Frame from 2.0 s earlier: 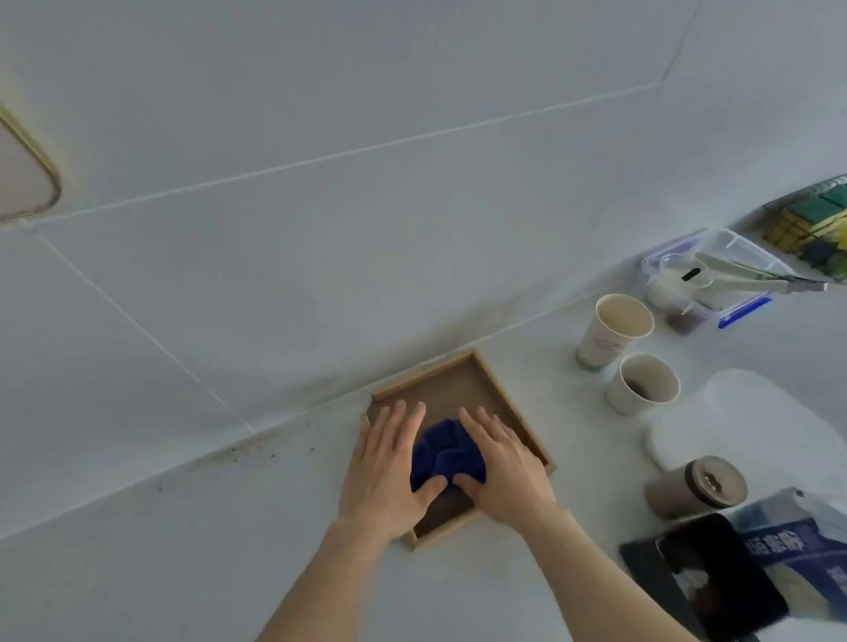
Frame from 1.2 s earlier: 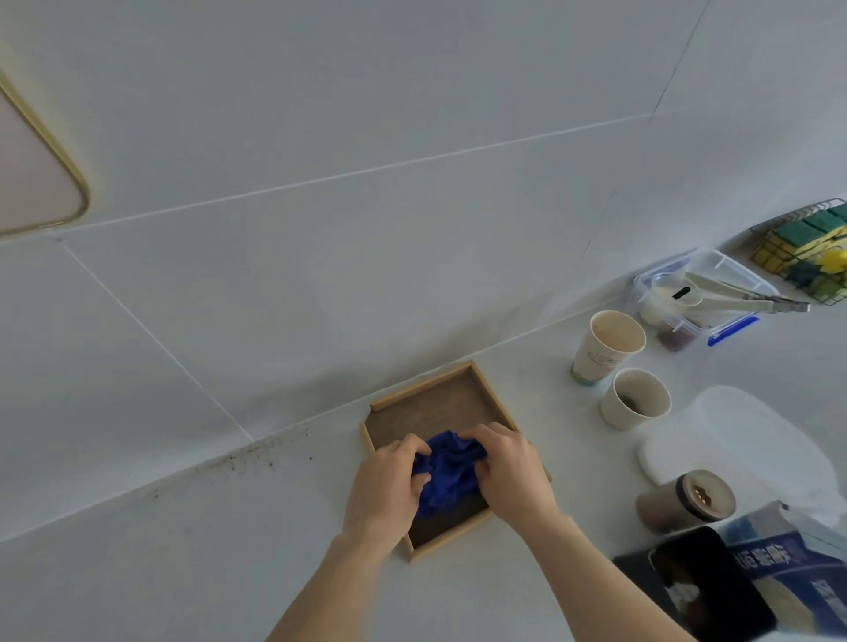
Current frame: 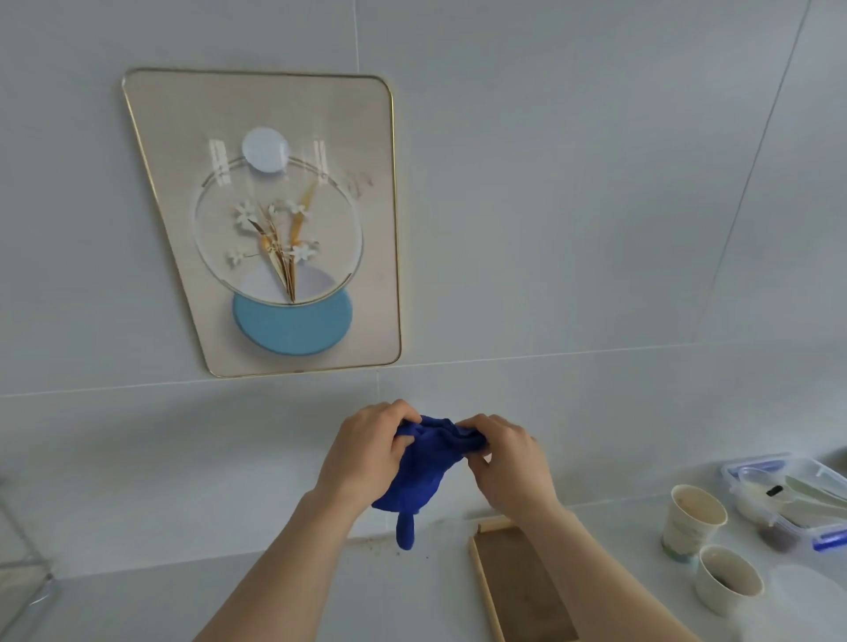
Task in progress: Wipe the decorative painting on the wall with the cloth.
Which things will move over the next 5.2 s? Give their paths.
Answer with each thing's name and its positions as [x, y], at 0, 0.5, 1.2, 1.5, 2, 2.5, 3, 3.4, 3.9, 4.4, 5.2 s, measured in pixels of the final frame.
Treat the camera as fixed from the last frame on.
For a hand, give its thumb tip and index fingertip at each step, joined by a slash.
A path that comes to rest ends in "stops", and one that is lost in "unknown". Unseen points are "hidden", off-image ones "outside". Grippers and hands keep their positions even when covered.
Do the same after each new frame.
blue cloth: [425, 465] [347, 433] [346, 347] [385, 299] [369, 212] [378, 257] [382, 301] [387, 336] [390, 391] [364, 312] [325, 111]
left hand: [396, 430]/[416, 420] [339, 378]/[355, 362] [326, 331]/[330, 311] [326, 323]/[317, 284] [321, 265]/[315, 217] stops
right hand: [477, 454]/[456, 431] [374, 409]/[368, 393] [374, 320]/[343, 325] [394, 292]/[434, 256] [384, 244]/[365, 195] [376, 273]/[369, 242] [390, 318]/[366, 287] [401, 355]/[373, 331] [401, 418]/[372, 378] [374, 271]/[375, 333] [304, 124]/[318, 88]

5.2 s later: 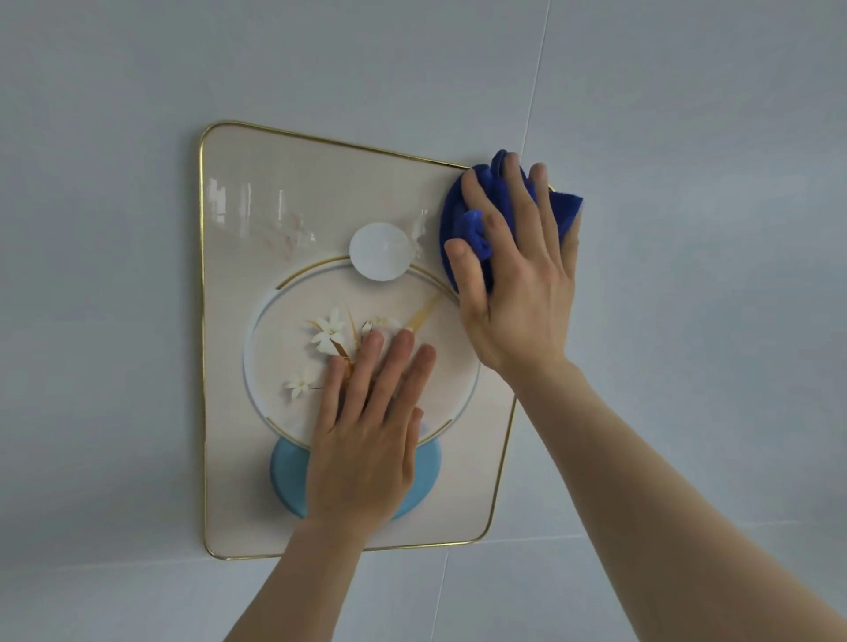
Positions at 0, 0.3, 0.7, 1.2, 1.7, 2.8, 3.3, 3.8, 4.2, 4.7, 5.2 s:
blue cloth: [499, 218] [502, 219] [500, 232] [498, 318] [497, 411] [529, 562] [506, 406] [313, 166] [310, 189] [311, 206] [315, 266]
left hand: [409, 402]/[416, 342] [408, 402]/[415, 343] [408, 401]/[416, 341] [409, 402]/[415, 340] [409, 402]/[416, 340] [411, 408]/[416, 342] [347, 386]/[345, 319] [277, 350]/[190, 241] [282, 354]/[202, 249] stops
right hand: [464, 231]/[473, 183] [485, 212]/[475, 170] [451, 231]/[476, 188] [455, 333]/[471, 288] [469, 424]/[472, 386] [501, 600]/[479, 550] [495, 409]/[500, 355] [290, 173]/[293, 116] [258, 187]/[278, 145] [265, 227]/[274, 198] [271, 294]/[267, 254]

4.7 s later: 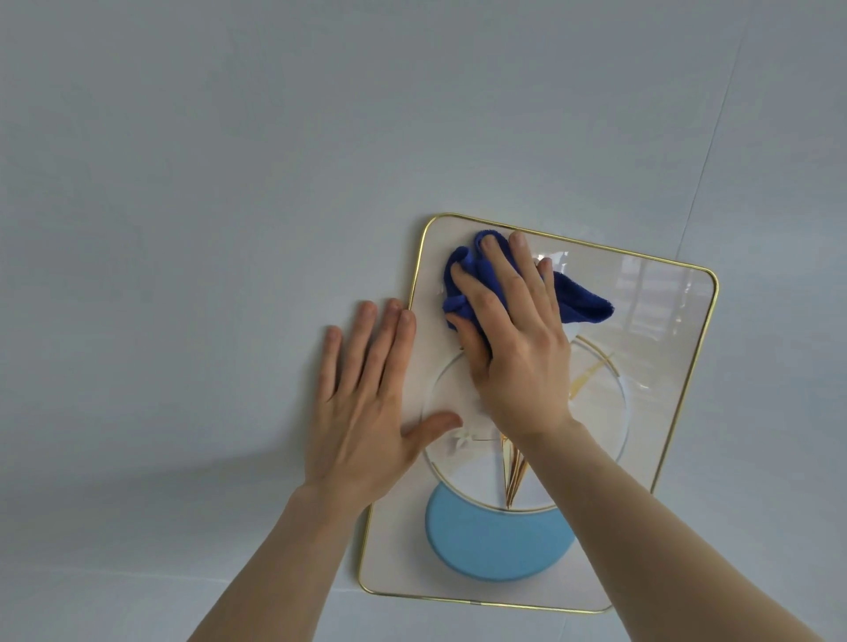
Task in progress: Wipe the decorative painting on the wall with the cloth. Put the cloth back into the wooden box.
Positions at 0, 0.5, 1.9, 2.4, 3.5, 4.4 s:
blue cloth: [504, 283] [499, 333] [591, 544] outside outside outside
left hand: [453, 411]/[400, 313] [455, 413]/[402, 313] [456, 414]/[400, 312] [454, 450]/[387, 352] outside outside
right hand: [464, 299]/[467, 273] [459, 355]/[454, 319] [606, 602]/[554, 537] outside outside outside

